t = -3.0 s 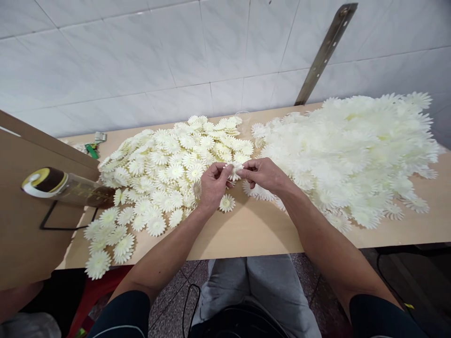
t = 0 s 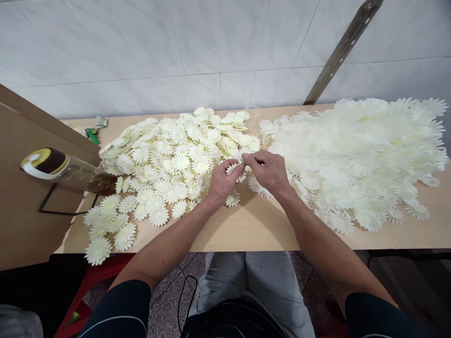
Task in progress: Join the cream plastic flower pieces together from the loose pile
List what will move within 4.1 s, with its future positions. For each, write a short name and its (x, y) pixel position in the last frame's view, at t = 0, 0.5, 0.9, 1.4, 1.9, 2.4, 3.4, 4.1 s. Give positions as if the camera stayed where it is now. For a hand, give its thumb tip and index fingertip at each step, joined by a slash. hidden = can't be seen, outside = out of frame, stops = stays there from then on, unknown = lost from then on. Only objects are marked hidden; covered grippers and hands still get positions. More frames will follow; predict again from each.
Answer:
stack of cream flower pieces: (237, 172) (244, 180) (247, 180) (247, 178) (245, 165) (241, 162) (242, 167) (243, 166)
left hand: (247, 163)/(241, 165) (258, 174)/(248, 177) (264, 174)/(249, 177) (260, 174)/(251, 172) (248, 161)/(237, 160) (245, 154)/(235, 159) (248, 159)/(242, 162) (250, 160)/(243, 162)
right hand: (241, 152)/(246, 167) (264, 140)/(266, 155) (311, 132)/(312, 123) (261, 155)/(260, 161) (272, 143)/(268, 154) (242, 165)/(244, 167) (239, 161)/(259, 174) (238, 163)/(254, 175)

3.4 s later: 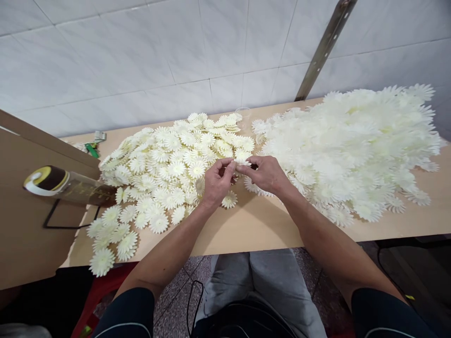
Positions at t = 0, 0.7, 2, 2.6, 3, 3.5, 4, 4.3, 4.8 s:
right hand: (231, 163)/(254, 174) (231, 165)/(249, 175) (242, 155)/(251, 167) (233, 167)/(241, 169) (238, 164)/(253, 173) (234, 167)/(255, 178) (253, 151)/(265, 162) (259, 144)/(263, 150) (231, 163)/(253, 174)

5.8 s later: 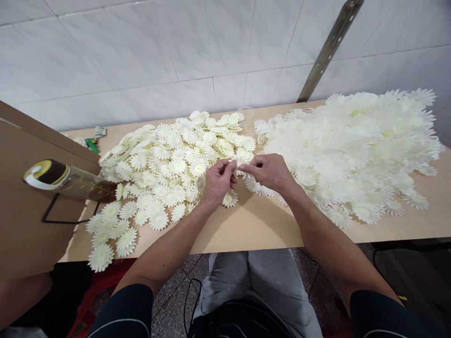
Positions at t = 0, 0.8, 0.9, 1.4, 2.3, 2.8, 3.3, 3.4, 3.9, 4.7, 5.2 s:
left hand: (240, 158)/(235, 168) (240, 160)/(235, 165) (242, 161)/(237, 164) (244, 162)/(238, 162) (241, 159)/(235, 160) (243, 161)/(239, 164) (231, 153)/(228, 161) (233, 154)/(229, 162) (236, 156)/(231, 164) (241, 167)/(238, 163) (250, 167)/(240, 168)
right hand: (234, 163)/(253, 175) (286, 135)/(294, 134) (282, 134)/(284, 135) (240, 161)/(251, 171) (236, 163)/(252, 172) (232, 165)/(251, 176) (243, 165)/(256, 177) (246, 164)/(256, 174) (247, 157)/(262, 169) (249, 150)/(263, 169) (242, 154)/(256, 170)

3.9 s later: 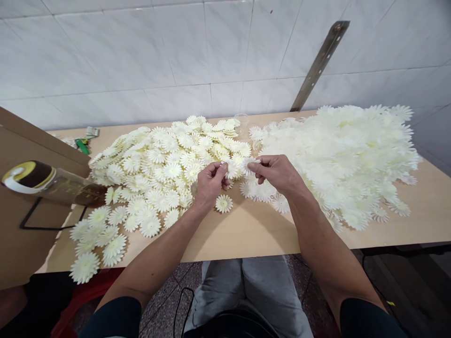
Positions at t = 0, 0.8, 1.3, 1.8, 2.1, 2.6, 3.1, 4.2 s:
stack of cream flower pieces: (234, 169) (228, 177) (230, 180) (231, 179) (236, 180) (293, 149) (268, 155) (264, 173)
thin white flower layer: (248, 166) (245, 164) (240, 165) (259, 153) (304, 139) (341, 142) (330, 150) (330, 161)
left hand: (232, 162)/(227, 170) (236, 173)/(233, 169) (245, 174)/(236, 173) (246, 173)/(236, 177) (252, 174)/(243, 178) (304, 151)/(303, 148) (278, 157)/(280, 153) (278, 163)/(272, 168)
right hand: (243, 164)/(257, 175) (244, 157)/(258, 175) (237, 160)/(251, 176) (250, 151)/(260, 162) (304, 124)/(301, 148) (344, 126)/(340, 148) (328, 145)/(334, 157) (324, 159)/(324, 162)

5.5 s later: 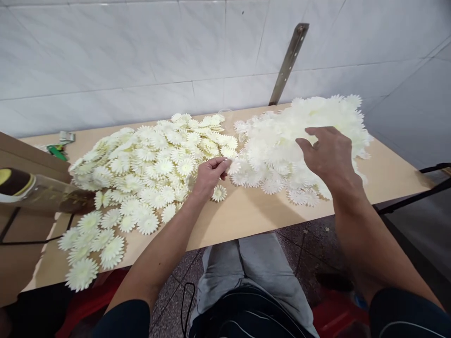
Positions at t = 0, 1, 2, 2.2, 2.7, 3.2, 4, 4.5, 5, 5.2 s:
stack of cream flower pieces: (232, 166) (227, 164) (229, 169) (228, 166) (224, 166) (224, 164) (223, 162) (226, 164) (227, 166) (224, 161)
left hand: (235, 160)/(230, 161) (228, 156)/(225, 162) (229, 159)/(224, 173) (226, 159)/(221, 174) (221, 156)/(219, 173) (222, 156)/(222, 166) (220, 155)/(219, 160) (224, 154)/(223, 164) (225, 155)/(223, 167) (222, 153)/(221, 163)
right hand: (298, 136)/(301, 133) (223, 159)/(239, 168) (237, 110)/(239, 107) (229, 121)/(229, 113) (224, 132)/(226, 133) unknown

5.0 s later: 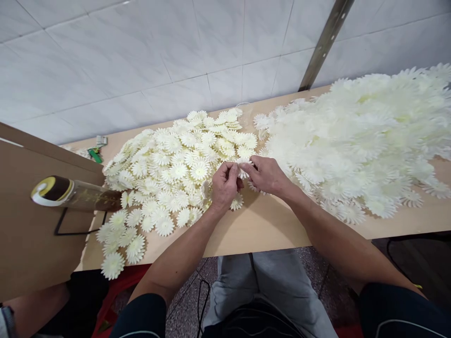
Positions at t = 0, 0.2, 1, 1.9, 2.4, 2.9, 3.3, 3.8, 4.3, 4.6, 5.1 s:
stack of cream flower pieces: (243, 172) (240, 166) (236, 163) (240, 167) (242, 172) (237, 176) stops
thin white flower layer: hidden hidden (246, 160) (250, 156) (250, 153) (243, 159) (246, 161) (244, 160) (250, 153) (255, 157) (259, 154)
left hand: (241, 160)/(239, 171) (237, 159)/(236, 168) (232, 155)/(230, 168) (240, 158)/(234, 171) (249, 169)/(244, 164) (251, 165)/(240, 168) (249, 166)/(241, 171) (244, 164)/(238, 166) (238, 161)/(233, 165) stops
right hand: (235, 162)/(254, 172) (233, 164)/(247, 172) (241, 164)/(254, 172) (250, 150)/(261, 166) (255, 146)/(263, 165) (241, 152)/(258, 171) (244, 152)/(257, 167) (243, 161)/(252, 162) (253, 154)/(264, 153) (247, 165)/(253, 161) (248, 156)/(255, 161)

